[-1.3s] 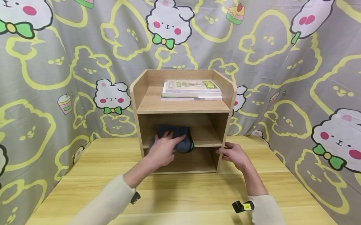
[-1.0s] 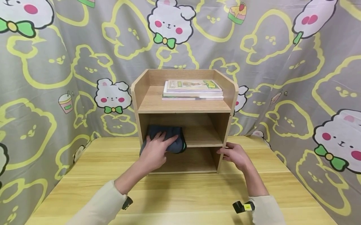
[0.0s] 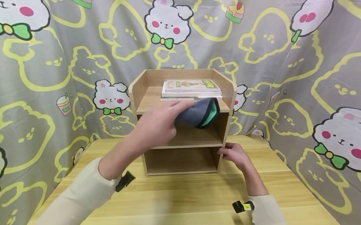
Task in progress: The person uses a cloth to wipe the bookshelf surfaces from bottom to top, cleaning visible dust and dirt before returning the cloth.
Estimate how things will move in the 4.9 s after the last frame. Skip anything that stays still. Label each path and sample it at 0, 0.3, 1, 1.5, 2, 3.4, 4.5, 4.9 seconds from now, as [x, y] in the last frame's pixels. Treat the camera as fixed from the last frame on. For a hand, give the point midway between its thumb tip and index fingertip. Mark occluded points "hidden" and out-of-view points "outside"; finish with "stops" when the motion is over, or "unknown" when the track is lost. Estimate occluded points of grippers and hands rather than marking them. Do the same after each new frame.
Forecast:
dark blue-gray cloth: [192, 112] [186, 91] [177, 104] [196, 104] [204, 107] [172, 106] [182, 108] [202, 109]
left hand: [183, 113] [178, 96] [187, 110] [209, 109] [226, 107] [182, 110] [198, 109] [220, 109]

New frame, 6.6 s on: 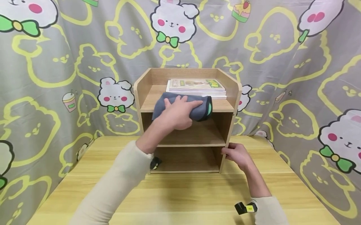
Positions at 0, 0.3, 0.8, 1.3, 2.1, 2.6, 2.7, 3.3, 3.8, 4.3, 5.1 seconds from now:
dark blue-gray cloth: [184, 106] [169, 106] [174, 97] [164, 78] [153, 89] [153, 71] [151, 70] [151, 86] [154, 87] [157, 79] [159, 74]
left hand: [195, 111] [180, 110] [177, 103] [167, 79] [155, 106] [159, 87] [159, 85] [162, 97] [156, 108] [159, 96] [162, 86]

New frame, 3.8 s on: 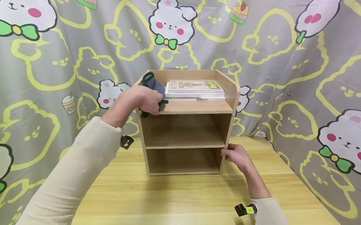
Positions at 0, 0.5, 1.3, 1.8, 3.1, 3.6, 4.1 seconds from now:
dark blue-gray cloth: [152, 89] [155, 81] [158, 76] [157, 78] [153, 81] [156, 78] [157, 76]
left hand: [155, 110] [158, 98] [161, 88] [159, 91] [158, 100] [160, 95] [161, 90]

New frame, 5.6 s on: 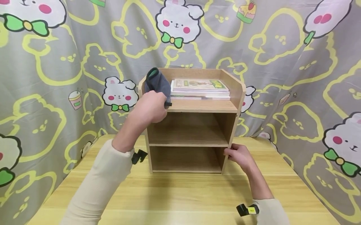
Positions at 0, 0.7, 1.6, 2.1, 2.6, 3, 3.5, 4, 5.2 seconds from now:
dark blue-gray cloth: [158, 87] [155, 67] [144, 98] [172, 156] [164, 181] [160, 180] [155, 176] [152, 165] [139, 97]
left hand: [162, 109] [146, 69] [129, 88] [165, 146] [162, 175] [152, 181] [147, 178] [145, 168] [130, 93]

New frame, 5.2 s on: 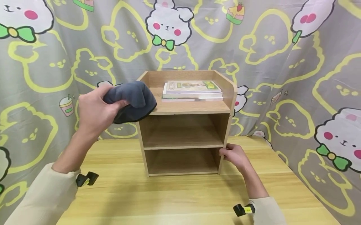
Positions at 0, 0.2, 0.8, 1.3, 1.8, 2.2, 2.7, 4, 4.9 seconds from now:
dark blue-gray cloth: [131, 101] [135, 117] [147, 163] [150, 174] [150, 175] [147, 161] [139, 123] [143, 87] [151, 84]
left hand: [122, 98] [127, 113] [141, 164] [143, 178] [143, 179] [140, 161] [129, 119] [139, 90] [147, 81]

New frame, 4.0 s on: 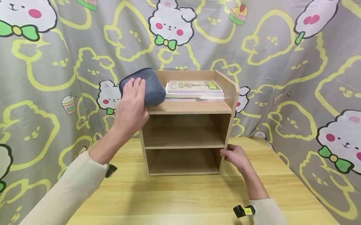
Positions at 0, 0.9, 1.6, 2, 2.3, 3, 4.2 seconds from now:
dark blue-gray cloth: [145, 87] [153, 83] [147, 89] [151, 87] [153, 84] [153, 74] [196, 187]
left hand: [141, 90] [149, 81] [140, 93] [144, 85] [148, 79] [148, 78] [195, 188]

